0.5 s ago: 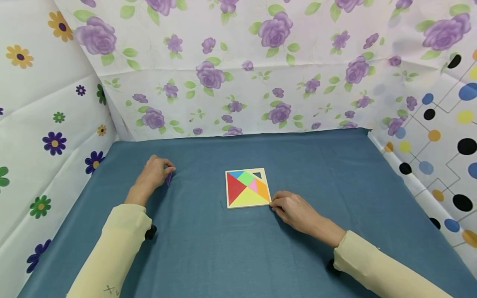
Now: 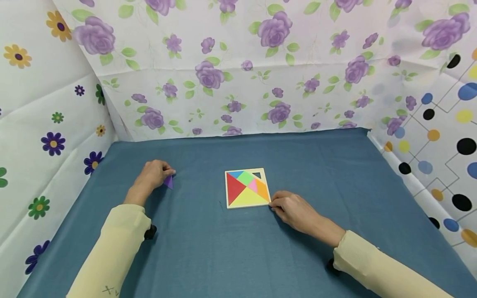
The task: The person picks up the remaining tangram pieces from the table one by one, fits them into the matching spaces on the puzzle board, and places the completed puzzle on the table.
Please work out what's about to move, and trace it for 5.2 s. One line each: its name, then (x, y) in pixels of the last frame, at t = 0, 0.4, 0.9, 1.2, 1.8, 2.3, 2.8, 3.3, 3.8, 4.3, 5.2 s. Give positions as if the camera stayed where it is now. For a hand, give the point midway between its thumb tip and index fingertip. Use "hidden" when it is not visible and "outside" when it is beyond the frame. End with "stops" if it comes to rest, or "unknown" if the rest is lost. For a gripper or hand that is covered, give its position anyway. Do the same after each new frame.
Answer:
purple triangular tangram piece: (169, 181) (177, 177) (184, 175) (190, 171) (200, 164) (207, 161) (218, 162) (230, 164) (238, 166) (246, 166) (254, 169)
left hand: (173, 172) (178, 168) (182, 168) (188, 164) (197, 157) (205, 156) (216, 157) (228, 158) (237, 159) (244, 159) (252, 162)

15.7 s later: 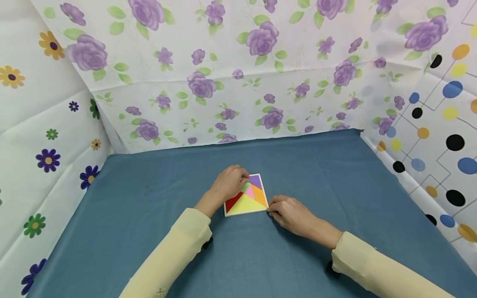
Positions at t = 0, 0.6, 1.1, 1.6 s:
left hand: (246, 179) (236, 181) (230, 182) (221, 184)

